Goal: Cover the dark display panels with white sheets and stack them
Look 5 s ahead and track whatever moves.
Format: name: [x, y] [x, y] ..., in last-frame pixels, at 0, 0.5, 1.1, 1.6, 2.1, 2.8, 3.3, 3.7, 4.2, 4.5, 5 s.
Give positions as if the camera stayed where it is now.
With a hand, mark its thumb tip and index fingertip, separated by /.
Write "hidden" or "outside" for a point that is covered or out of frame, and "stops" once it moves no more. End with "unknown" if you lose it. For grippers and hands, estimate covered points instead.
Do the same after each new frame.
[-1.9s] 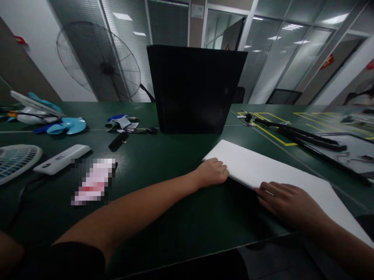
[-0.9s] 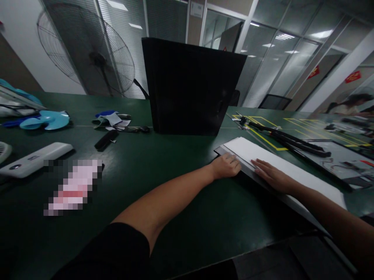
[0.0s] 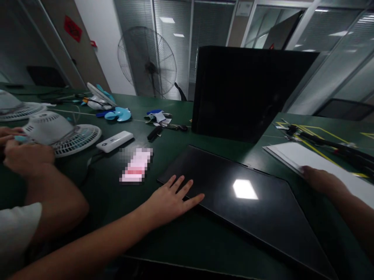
dark display panel: [240, 198] [222, 178] [230, 197] [229, 192] [224, 188] [224, 189] [224, 189] hidden hidden hidden hidden
gray translucent sheet: hidden [273, 182] [234, 175] [230, 172] [225, 168] [225, 168] [225, 168] [225, 168] hidden hidden hidden
translucent white sheet: hidden hidden hidden hidden hidden [325, 189] [261, 166] [229, 162] [228, 166] [228, 167] [225, 168]
opaque white sheet: [324, 170] [330, 178] stops
left hand: [186, 205]/[205, 196] [190, 183]/[212, 179] [189, 187]/[196, 177] [188, 185]/[195, 173] [188, 184]/[193, 173] [188, 184]/[192, 173] [188, 183]/[194, 167] [186, 183]/[196, 162] [187, 183]/[190, 161] [188, 182]/[190, 161] [188, 182]/[186, 164]
right hand: [299, 169]/[296, 168] [254, 189]/[241, 177] [263, 157]/[266, 157] [269, 167]/[276, 171] [268, 162]/[271, 162] [300, 170]/[303, 172] [244, 172]/[238, 169] [223, 182]/[213, 177] [215, 189]/[207, 178] [215, 189]/[204, 179] [213, 189]/[203, 177]

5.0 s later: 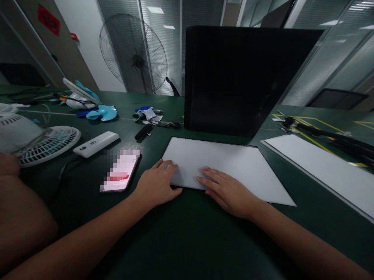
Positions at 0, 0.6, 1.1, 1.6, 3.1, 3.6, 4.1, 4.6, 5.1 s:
opaque white sheet: [326, 170] [326, 170] [326, 170] [354, 188] [220, 168] stops
thin translucent white sheet: hidden hidden hidden hidden [338, 176] [338, 176] [348, 182] [270, 168] [223, 165]
left hand: [179, 187]/[177, 166] [181, 188]/[179, 168] [181, 188]/[178, 168] [181, 188]/[179, 168] [180, 188]/[178, 167] [181, 188]/[177, 166] [181, 188]/[176, 165] [183, 188]/[177, 165] [180, 171]/[169, 168]
right hand: [208, 194]/[197, 180] [210, 190]/[198, 175] [293, 160]/[301, 157] [300, 163]/[303, 164] [206, 192]/[195, 184] [258, 152]/[259, 145] [293, 163]/[293, 162] [242, 165]/[241, 163] [210, 187]/[209, 174]

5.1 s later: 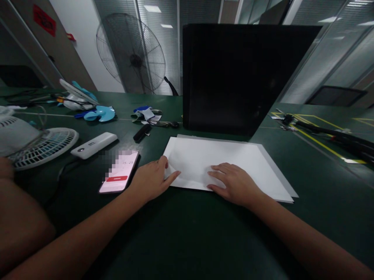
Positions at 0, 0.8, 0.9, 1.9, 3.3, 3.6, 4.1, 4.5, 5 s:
smartphone with lit screen: [120, 171] [120, 171] [120, 171] [123, 172] [119, 165] [113, 165] stops
left hand: [179, 171]/[168, 168] [176, 174]/[170, 164] [176, 174]/[170, 164] [141, 157]/[124, 156] [137, 154]/[118, 148] [164, 160]/[161, 148] [181, 189]/[186, 169] stops
right hand: [210, 186]/[208, 174] [209, 195]/[201, 182] [209, 195]/[201, 181] [209, 194]/[199, 176] [210, 193]/[201, 176] [210, 194]/[201, 177] [211, 197]/[201, 174] [209, 194]/[204, 180] [212, 196]/[206, 171]

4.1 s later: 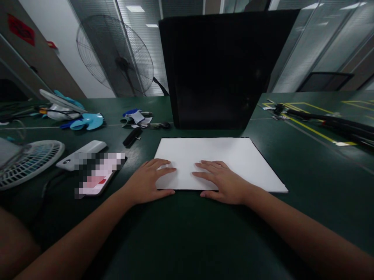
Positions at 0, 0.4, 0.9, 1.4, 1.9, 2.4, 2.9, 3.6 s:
opaque white sheet: [212, 163] [212, 163] [210, 161] [212, 162] [212, 162] [214, 160] [214, 160] [214, 156]
thin translucent white sheet: [212, 163] [212, 163] [210, 161] [212, 162] [212, 162] [214, 160] [214, 160] [214, 156]
left hand: [173, 192]/[177, 170] [173, 194]/[176, 170] [172, 192]/[176, 169] [174, 192]/[177, 170] [176, 190]/[177, 168] [168, 167]/[161, 160] [166, 171]/[162, 160] [177, 184]/[182, 170]
right hand: [202, 197]/[192, 174] [201, 193]/[196, 180] [204, 196]/[197, 170] [205, 192]/[203, 178] [206, 196]/[198, 172] [204, 191]/[196, 168] [204, 187]/[203, 183] [211, 179]/[209, 178]

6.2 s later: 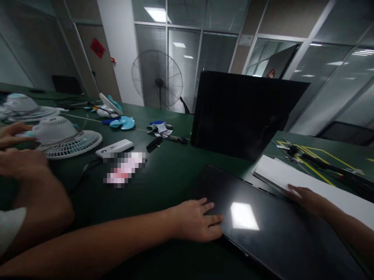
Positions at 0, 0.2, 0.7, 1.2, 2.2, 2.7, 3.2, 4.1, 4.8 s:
dark display panel: [269, 226] [230, 216] [216, 188] [199, 184] [211, 207] [211, 207] [211, 207] hidden hidden
opaque white sheet: [321, 187] [312, 185] [254, 176] [254, 176] [254, 176] [254, 176] [298, 204] [223, 184] [219, 191]
thin translucent white sheet: [321, 187] [312, 185] [254, 176] stops
left hand: [214, 232]/[215, 228] [179, 225]/[180, 224] [178, 199]/[182, 197] [178, 198]/[181, 198] [173, 203]/[181, 192] [172, 201]/[178, 191] [171, 200]/[178, 191] [172, 200]/[177, 189] [172, 200]/[181, 174]

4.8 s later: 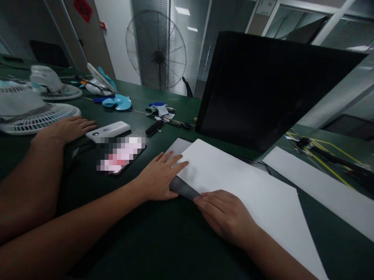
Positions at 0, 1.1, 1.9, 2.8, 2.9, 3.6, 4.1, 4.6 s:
opaque white sheet: [248, 194] [241, 182] [229, 182] [218, 175] stops
thin translucent white sheet: [342, 206] [342, 206] [342, 206] [342, 206] [349, 202] [241, 185] [217, 174] [216, 175]
left hand: [176, 192]/[187, 164] [188, 190]/[187, 167] [181, 175]/[178, 159] [179, 173]/[175, 158] [179, 172]/[175, 158] [177, 161]/[167, 148] [173, 162]/[169, 149] [173, 158]/[168, 152]
right hand: [203, 210]/[195, 203] [207, 201]/[202, 184] [273, 173]/[286, 185] [288, 178]/[295, 175] [295, 178]/[295, 178] [207, 200]/[198, 195] [247, 173]/[251, 167] [288, 172]/[294, 168]

